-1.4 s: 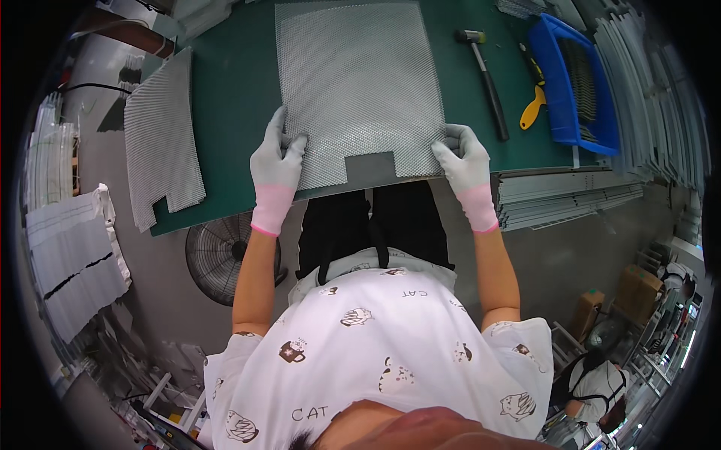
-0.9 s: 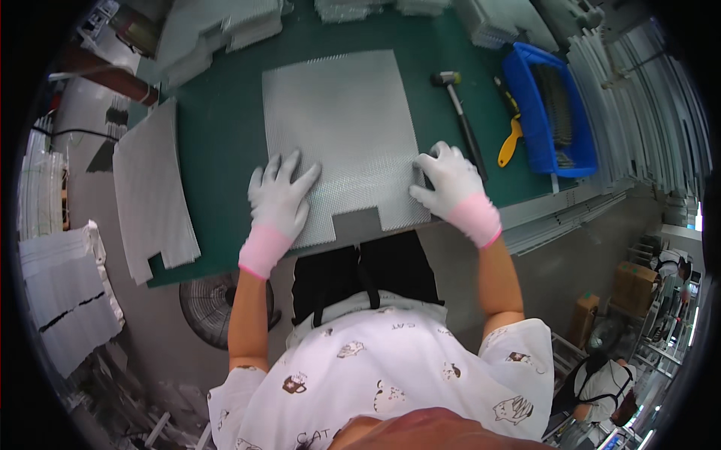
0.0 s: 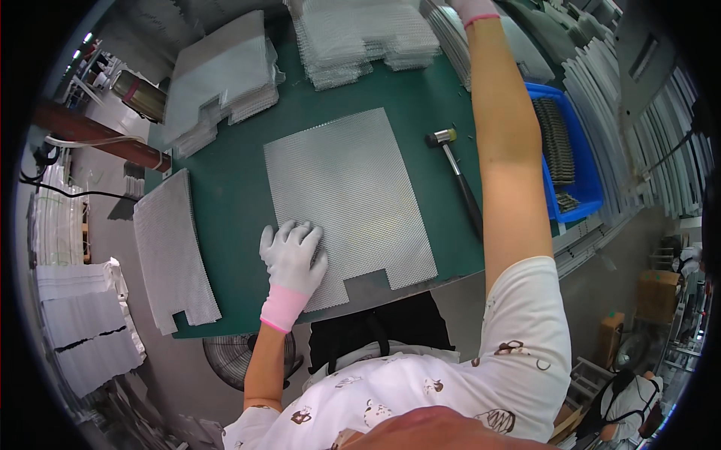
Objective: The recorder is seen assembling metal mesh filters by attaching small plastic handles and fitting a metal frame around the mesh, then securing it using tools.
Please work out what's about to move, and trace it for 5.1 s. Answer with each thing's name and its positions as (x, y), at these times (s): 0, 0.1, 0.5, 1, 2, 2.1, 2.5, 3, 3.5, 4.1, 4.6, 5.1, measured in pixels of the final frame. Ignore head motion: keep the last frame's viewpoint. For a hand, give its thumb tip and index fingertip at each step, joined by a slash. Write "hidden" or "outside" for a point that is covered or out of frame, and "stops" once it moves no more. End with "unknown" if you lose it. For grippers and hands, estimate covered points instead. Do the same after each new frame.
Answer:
notched metal mesh sheet: (507, 43) (517, 42) (365, 47) (358, 195) (351, 204) (352, 204) (346, 207) stops
notched metal mesh sheet: (220, 66) (220, 66) (220, 66) (220, 66) (220, 66) (220, 66) (220, 66) (220, 66) (220, 49) (198, 56) (185, 85) (185, 102)
left hand: (322, 250)/(325, 227) (322, 249)/(322, 228) (256, 210)/(240, 187) (307, 253)/(280, 226) (317, 260)/(285, 236) (318, 260)/(286, 236) (320, 261)/(328, 245) (325, 260)/(331, 246) (331, 254)/(336, 243) (290, 253)/(285, 242) (207, 219)/(202, 202) (94, 242)/(133, 178)
right hand: outside outside (447, 24)/(448, 14) (432, 221)/(440, 205) (423, 227)/(435, 206) (422, 228)/(435, 203) (378, 169)/(389, 153) (251, 70)/(270, 42) outside (261, 39)/(256, 25) (222, 48)/(219, 53) (279, 81)/(256, 34)

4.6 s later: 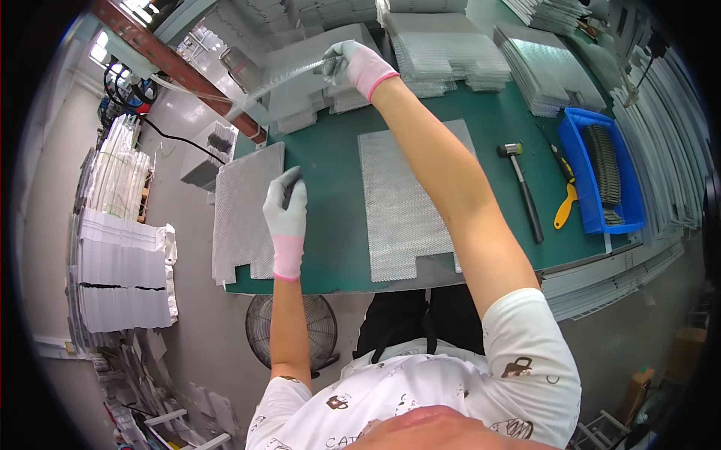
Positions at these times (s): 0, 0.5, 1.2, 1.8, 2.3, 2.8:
notched metal mesh sheet: (287, 77) (301, 84) (428, 204) (425, 196) (419, 197) (430, 196)
left hand: (300, 184)/(297, 171) (183, 178)/(233, 139) (392, 228)/(361, 198) (389, 230)/(361, 202) (390, 229)/(360, 201) (388, 230)/(399, 219)
right hand: (324, 52)/(322, 56) (384, 80)/(365, 43) (493, 238)/(501, 217) (487, 242)/(496, 221) (479, 239)/(489, 214) (526, 85)/(546, 84)

